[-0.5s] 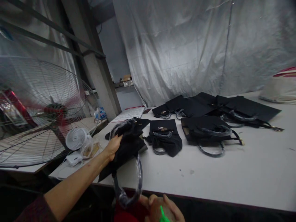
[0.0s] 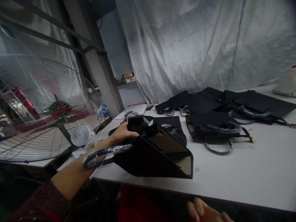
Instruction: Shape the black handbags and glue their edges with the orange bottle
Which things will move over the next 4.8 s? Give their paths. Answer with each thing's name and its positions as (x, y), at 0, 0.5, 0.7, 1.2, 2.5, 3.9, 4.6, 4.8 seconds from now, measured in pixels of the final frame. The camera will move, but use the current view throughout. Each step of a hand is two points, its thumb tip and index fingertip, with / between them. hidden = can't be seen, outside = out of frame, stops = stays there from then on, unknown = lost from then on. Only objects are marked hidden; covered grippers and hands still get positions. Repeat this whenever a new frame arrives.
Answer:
black handbag with plastic-wrapped handles: (152, 154) (158, 162) (156, 165) (151, 170) (155, 158) (158, 157) (159, 159) (159, 159)
orange glue bottle with green nozzle: hidden (225, 179) (205, 176) (194, 170) (272, 177) (238, 153) (238, 159) (235, 165)
left hand: (139, 136)/(139, 128) (152, 133)/(152, 132) (156, 135)/(155, 138) (168, 169)/(176, 152) (158, 139)/(157, 136) (169, 135)/(169, 133) stops

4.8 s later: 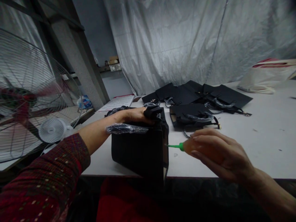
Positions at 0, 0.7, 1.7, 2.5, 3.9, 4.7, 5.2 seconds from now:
black handbag with plastic-wrapped handles: (141, 150) (142, 149) (144, 149) (145, 152) (149, 160) stops
orange glue bottle with green nozzle: (205, 149) (203, 148) (200, 155) (200, 160) (195, 160) (194, 164) (193, 161)
left hand: (152, 125)/(153, 123) (155, 125)/(154, 122) (155, 126)/(153, 125) (153, 128)/(148, 129) (150, 145)/(155, 142) (147, 149)/(154, 144) (147, 149)/(153, 144)
right hand: (195, 151)/(192, 139) (193, 153)/(192, 143) (192, 160)/(189, 150) (192, 163)/(189, 154) (188, 162)/(187, 153) stops

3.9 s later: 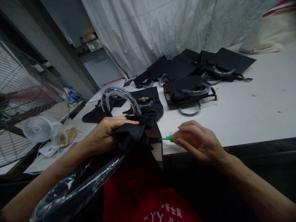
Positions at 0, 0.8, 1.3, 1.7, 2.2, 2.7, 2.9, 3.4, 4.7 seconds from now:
left hand: (132, 132)/(140, 127) (130, 137)/(139, 130) stops

